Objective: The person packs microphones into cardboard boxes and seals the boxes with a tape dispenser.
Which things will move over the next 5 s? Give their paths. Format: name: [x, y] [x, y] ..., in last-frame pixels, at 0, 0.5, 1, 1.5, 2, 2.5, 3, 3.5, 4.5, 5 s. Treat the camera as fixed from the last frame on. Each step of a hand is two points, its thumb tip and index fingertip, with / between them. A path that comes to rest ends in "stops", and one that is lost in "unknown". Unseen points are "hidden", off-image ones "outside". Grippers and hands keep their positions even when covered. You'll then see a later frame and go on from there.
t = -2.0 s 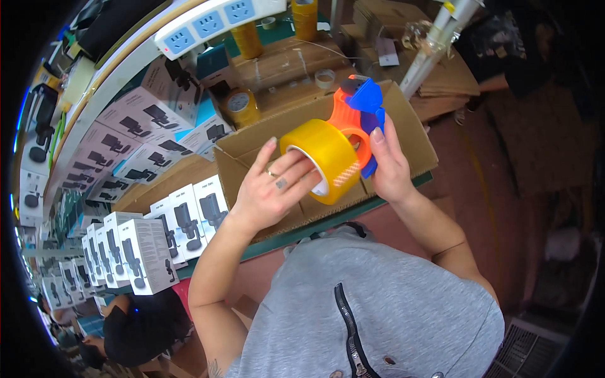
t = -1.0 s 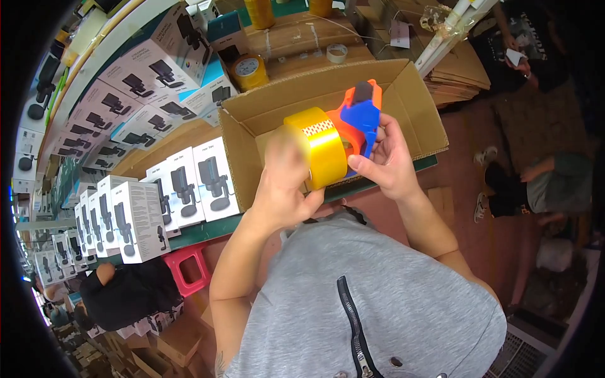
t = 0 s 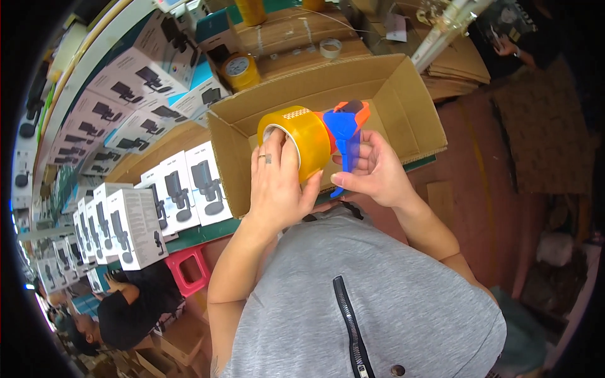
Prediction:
yellow packing tape roll: [295, 144] [277, 157] [260, 207] [269, 192] [287, 211] [317, 235] [322, 244] [329, 246] [323, 238] [326, 239]
orange and blue tape dispenser: [344, 137] [317, 145] [289, 174] [299, 155] [274, 164] [293, 196] [300, 210] [307, 217] [299, 211] [302, 213]
left hand: [317, 175]/[299, 135] [285, 192]/[292, 160] [263, 217]/[240, 196] [286, 222]/[246, 196] [275, 240]/[250, 186] [283, 241]/[303, 207] [293, 248]/[312, 235] [300, 262]/[320, 244] stops
right hand: [337, 179]/[348, 137] [311, 186]/[313, 143] [309, 212]/[275, 159] [293, 207]/[262, 160] [307, 176]/[260, 178] [327, 191]/[281, 211] [324, 210]/[293, 232] [325, 218]/[302, 243] [322, 203]/[305, 231] [324, 211]/[305, 237]

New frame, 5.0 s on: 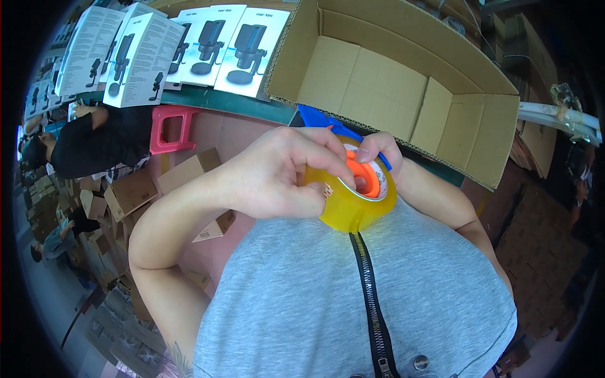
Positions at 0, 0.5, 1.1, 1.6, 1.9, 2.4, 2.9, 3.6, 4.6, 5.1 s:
yellow packing tape roll: [353, 186] [356, 184] [363, 167] [368, 143] [371, 144] [373, 172] [356, 189] [361, 194] [363, 199] [362, 199]
orange and blue tape dispenser: [340, 140] [348, 136] [386, 110] [402, 100] [401, 100] [388, 122] [365, 144] stops
left hand: [311, 192]/[350, 187] [324, 189]/[356, 184] [324, 153]/[358, 125] [336, 149]/[349, 122] [342, 147]/[358, 120] [351, 166]/[384, 141] [326, 172]/[369, 172] [346, 189]/[360, 185] [353, 195]/[360, 190] [344, 199]/[356, 193]
right hand: [364, 154]/[326, 167] [368, 148]/[349, 159] [390, 151]/[347, 107] [400, 145]/[379, 119] [404, 143]/[383, 126] [397, 142]/[372, 124] [373, 156]/[337, 146] [373, 160]/[339, 153] [372, 163]/[348, 162] [367, 163]/[339, 159]

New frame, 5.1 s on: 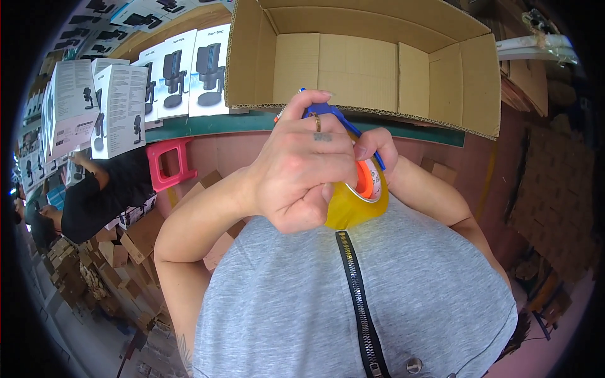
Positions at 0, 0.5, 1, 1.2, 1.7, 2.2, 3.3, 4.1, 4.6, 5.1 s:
yellow packing tape roll: [352, 187] [346, 178] [337, 163] [337, 162] [343, 168] [344, 171] [345, 175] [346, 173] stops
orange and blue tape dispenser: [345, 132] [338, 124] [317, 114] [317, 112] [320, 120] [318, 122] [324, 128] [321, 124] [322, 125] [323, 120]
left hand: [325, 194]/[340, 184] [318, 187]/[338, 176] [304, 185]/[317, 173] [306, 188]/[313, 170] [325, 211]/[313, 182] [327, 208]/[326, 185] [333, 195]/[322, 179] [323, 206]/[319, 176] [326, 210]/[318, 180] [328, 204]/[322, 178]
right hand: [351, 149]/[322, 152] [351, 144]/[318, 148] [358, 139]/[291, 129] [361, 134]/[290, 130] [359, 137]/[306, 142] [356, 145]/[299, 143] [361, 144]/[339, 158] [363, 148]/[309, 149] [369, 144]/[309, 148] [373, 140]/[312, 143]

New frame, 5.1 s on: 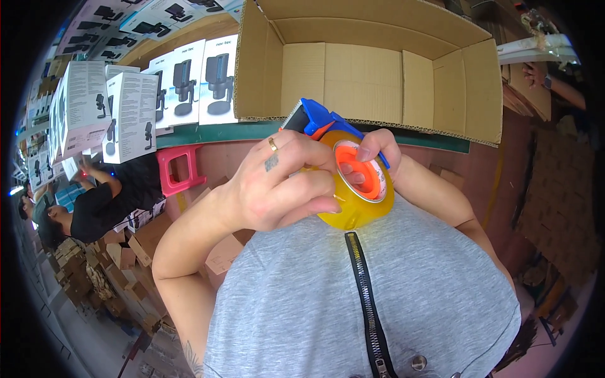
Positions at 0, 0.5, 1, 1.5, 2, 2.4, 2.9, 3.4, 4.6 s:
yellow packing tape roll: [352, 180] [349, 182] [344, 192] [346, 189] [350, 199] [337, 198] [320, 209] [302, 218] [282, 188]
orange and blue tape dispenser: [327, 131] [327, 137] [322, 145] [324, 138] [329, 146] [309, 150] [299, 162] [286, 174] [305, 140]
left hand: [331, 212]/[325, 187] [319, 218]/[316, 195] [305, 226]/[306, 214] [313, 214]/[310, 202] [300, 230]/[302, 215] [292, 220]/[314, 211] [274, 225]/[282, 222] [258, 241]/[254, 232] [256, 233]/[264, 177]
right hand: [375, 150]/[317, 153] [360, 154]/[318, 165] [352, 163]/[317, 173] [359, 157]/[313, 166] [365, 168]/[302, 168] [357, 163]/[295, 165] [337, 176]/[284, 175] [313, 186]/[272, 189] [321, 184]/[276, 148]

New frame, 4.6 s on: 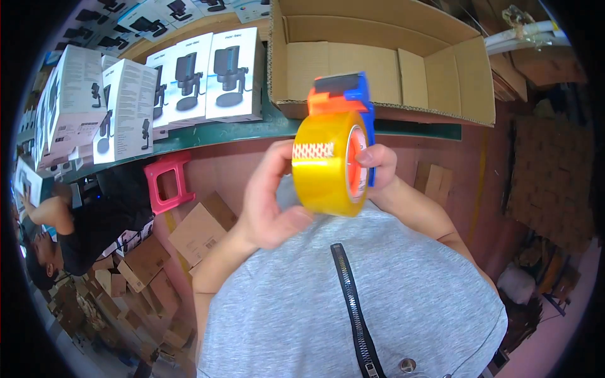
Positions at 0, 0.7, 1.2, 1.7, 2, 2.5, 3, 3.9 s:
yellow packing tape roll: [330, 163] [306, 181] [293, 165] [303, 152] [296, 131] [286, 128] [297, 172] [300, 192]
orange and blue tape dispenser: [348, 115] [332, 126] [284, 108] [284, 87] [265, 75] [266, 77] [284, 134] [298, 149]
left hand: [314, 210]/[309, 152] [284, 228]/[310, 160] [304, 226]/[301, 147] [306, 180]/[313, 112] [320, 181]/[296, 114] [309, 167]/[292, 120] [312, 208]/[291, 177] [290, 221]/[308, 185]
right hand: [367, 157]/[313, 127] [326, 169]/[296, 102] [364, 137]/[379, 72] [335, 185]/[307, 85] [336, 154]/[302, 78] [331, 145]/[298, 60] [322, 172]/[293, 143] [346, 161]/[324, 139]

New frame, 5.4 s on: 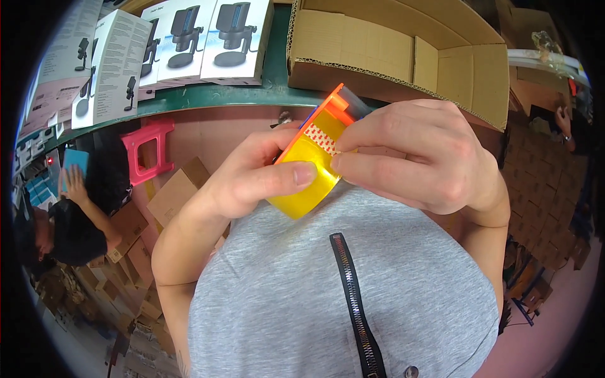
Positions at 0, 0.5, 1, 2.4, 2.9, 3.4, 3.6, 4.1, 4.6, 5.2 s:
yellow packing tape roll: [307, 168] [309, 177] [317, 180] [323, 192] [311, 171] [322, 168] [314, 158] [332, 163] [328, 175] [342, 167]
orange and blue tape dispenser: [322, 118] [342, 132] hidden [321, 160] [336, 142] [347, 155] [331, 136] [336, 135] [333, 141] [355, 124]
left hand: [309, 175]/[329, 156] [313, 176]/[337, 174] [325, 171]/[338, 177] [341, 205]/[345, 195] [322, 189]/[339, 166] [341, 171]/[348, 166] [338, 167]/[341, 159] [357, 183]/[356, 171] [346, 200]/[347, 183] [335, 222]/[347, 176]
right hand: [372, 175]/[361, 158] [384, 179]/[368, 165] [380, 176]/[383, 167] [367, 197]/[367, 179] [375, 179]/[359, 156] [374, 165]/[372, 153] [355, 132]/[360, 125] [365, 164]/[376, 143] [356, 156]/[375, 150] [445, 80]/[422, 95]

